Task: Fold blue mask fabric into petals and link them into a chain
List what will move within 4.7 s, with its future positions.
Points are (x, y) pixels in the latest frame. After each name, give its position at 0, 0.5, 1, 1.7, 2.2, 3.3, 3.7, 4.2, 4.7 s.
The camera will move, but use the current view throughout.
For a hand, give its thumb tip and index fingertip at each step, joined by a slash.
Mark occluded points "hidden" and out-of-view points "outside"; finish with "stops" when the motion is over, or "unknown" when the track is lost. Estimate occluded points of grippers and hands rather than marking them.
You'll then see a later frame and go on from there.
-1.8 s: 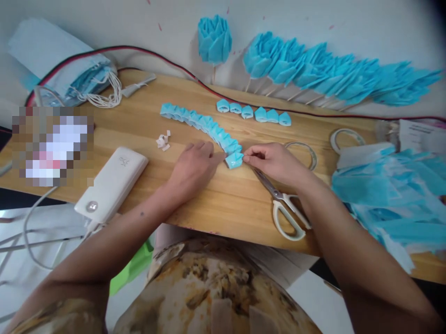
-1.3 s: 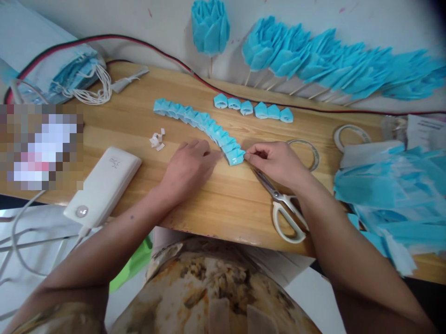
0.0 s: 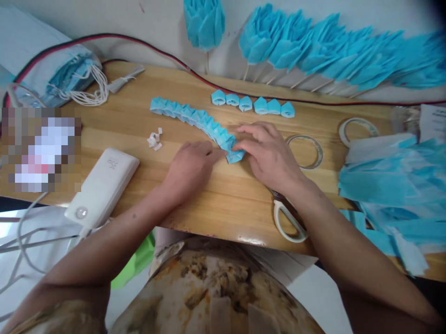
white-handled scissors: (284, 212) (284, 212) (284, 212) (284, 212) (287, 208) (272, 189) stops
thin white tape roll: (305, 152) (305, 152) (305, 152) (305, 152) (305, 152) (312, 136) (301, 127) (287, 131) (281, 137)
left hand: (211, 158)/(219, 159) (210, 158)/(219, 159) (207, 156)/(221, 153) (210, 158)/(221, 155) (209, 154)/(219, 147) (256, 157)/(268, 158) (257, 151)/(262, 150) (256, 150)/(271, 141) (257, 156)/(267, 149)
right hand: (250, 150)/(231, 151) (255, 147)/(235, 150) (251, 149)/(228, 153) (279, 135)/(252, 139) (300, 215)/(293, 196) (317, 152)/(312, 157) (331, 123)/(314, 134) (306, 121)/(296, 129) (306, 122)/(293, 132)

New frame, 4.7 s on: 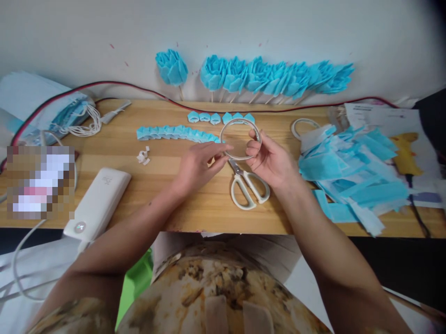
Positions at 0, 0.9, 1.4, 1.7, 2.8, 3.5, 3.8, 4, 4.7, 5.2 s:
white-handled scissors: (245, 181) (245, 181) (245, 181) (245, 181) (245, 181) (245, 181) (245, 181) (245, 181) (245, 181) (262, 181)
thin white tape roll: (240, 139) (230, 129) (226, 127) (224, 127) (225, 127) (224, 123) (222, 123) (242, 138) (272, 141) (278, 142)
left hand: (226, 156)/(233, 150) (229, 148)/(222, 147) (226, 142)/(218, 144) (224, 141)/(216, 143) (226, 140)/(217, 143) (222, 136)/(214, 141) (221, 137)/(214, 141) (236, 160)/(230, 155) (203, 141)/(211, 137) (217, 156)/(225, 155)
right hand: (255, 126)/(249, 135) (252, 142)/(260, 115) (255, 151)/(256, 116) (256, 155)/(256, 115) (255, 148)/(251, 122) (233, 255)/(233, 260) (241, 253)/(237, 254) (273, 221)/(253, 208) (266, 152)/(260, 147) (258, 157)/(251, 144)

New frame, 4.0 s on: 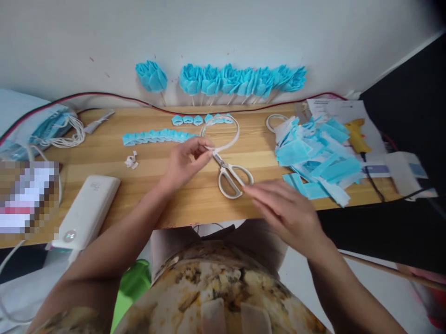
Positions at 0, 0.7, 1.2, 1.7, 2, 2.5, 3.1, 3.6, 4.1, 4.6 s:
chain of blue petals: (164, 135) (162, 134) (168, 134) (170, 135) (173, 134) (164, 134) (153, 133) stops
white-handled scissors: (230, 173) (230, 173) (245, 172) stops
thin white tape roll: (220, 133) (250, 135) (255, 136) stops
left hand: (217, 152)/(213, 149) (187, 140)/(195, 137) (202, 153)/(210, 152) (132, 130)/(136, 123) (141, 143)/(142, 131) (139, 138)/(136, 117) (184, 124)/(192, 119) (195, 124)/(199, 122) (195, 121)/(197, 117) (194, 122)/(196, 122)
right hand: (254, 201)/(236, 191) (246, 145)/(241, 142) (240, 151)/(233, 141) (206, 145)/(203, 127) (199, 145)/(193, 128) (191, 138)/(183, 124) (233, 121)/(222, 116) (223, 124)/(216, 118) (217, 123)/(212, 115) (208, 125)/(203, 118)

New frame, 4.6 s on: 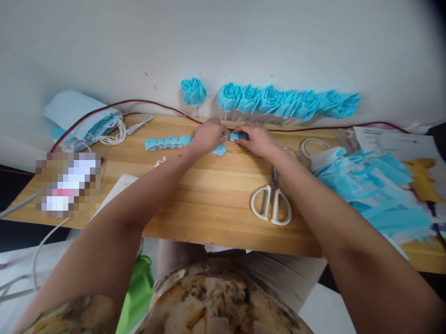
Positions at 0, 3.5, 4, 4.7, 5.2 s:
row of loose blue petals: (236, 135) (225, 133) stops
small stack of mask fabric squares: hidden (283, 162) (268, 187) (238, 188) (218, 189)
pile of blue mask scraps: (376, 187) (376, 187) (376, 187) (386, 205) (392, 185)
left hand: (223, 136)/(224, 135) (278, 152)/(276, 149) (252, 164)/(254, 148) (270, 205)/(299, 169) (333, 209)/(373, 172)
right hand: (236, 140)/(232, 133) (336, 158)/(325, 152) (269, 189)/(268, 159) (336, 240)/(427, 238) (358, 207)/(426, 194)

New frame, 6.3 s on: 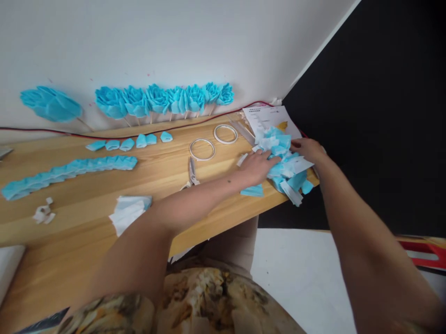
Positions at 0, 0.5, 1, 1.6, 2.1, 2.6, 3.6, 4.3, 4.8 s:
pile of blue mask scraps: (282, 162) (284, 167) (281, 168) (274, 152) (273, 162) (276, 160) hidden (274, 161) (274, 161)
yellow glue gun: (283, 128) (302, 134) (289, 145) (289, 145) (289, 145) (289, 145) hidden hidden hidden
left hand: (267, 167)/(279, 158) (262, 177)/(282, 151) (232, 171)/(240, 153) unknown
right hand: (290, 146)/(289, 144) (304, 142)/(302, 142) unknown

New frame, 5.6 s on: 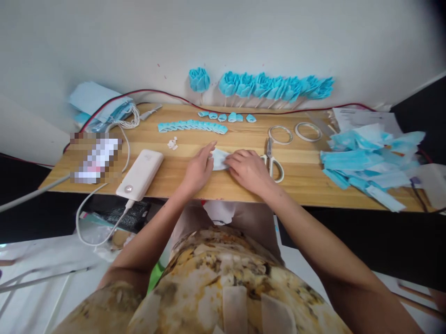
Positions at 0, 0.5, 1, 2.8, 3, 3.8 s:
white-handled scissors: (270, 161) (269, 150) (285, 174) (289, 160) stops
left hand: (209, 160)/(215, 142) (207, 160)/(213, 143) (213, 161)/(219, 155) (214, 161)/(220, 158) (215, 161)/(220, 158) (211, 153)/(220, 148)
right hand: (230, 167)/(224, 166) (248, 160)/(240, 154) (280, 194)/(274, 186) (373, 110)/(366, 120) (409, 94)/(394, 92) (228, 172)/(223, 167)

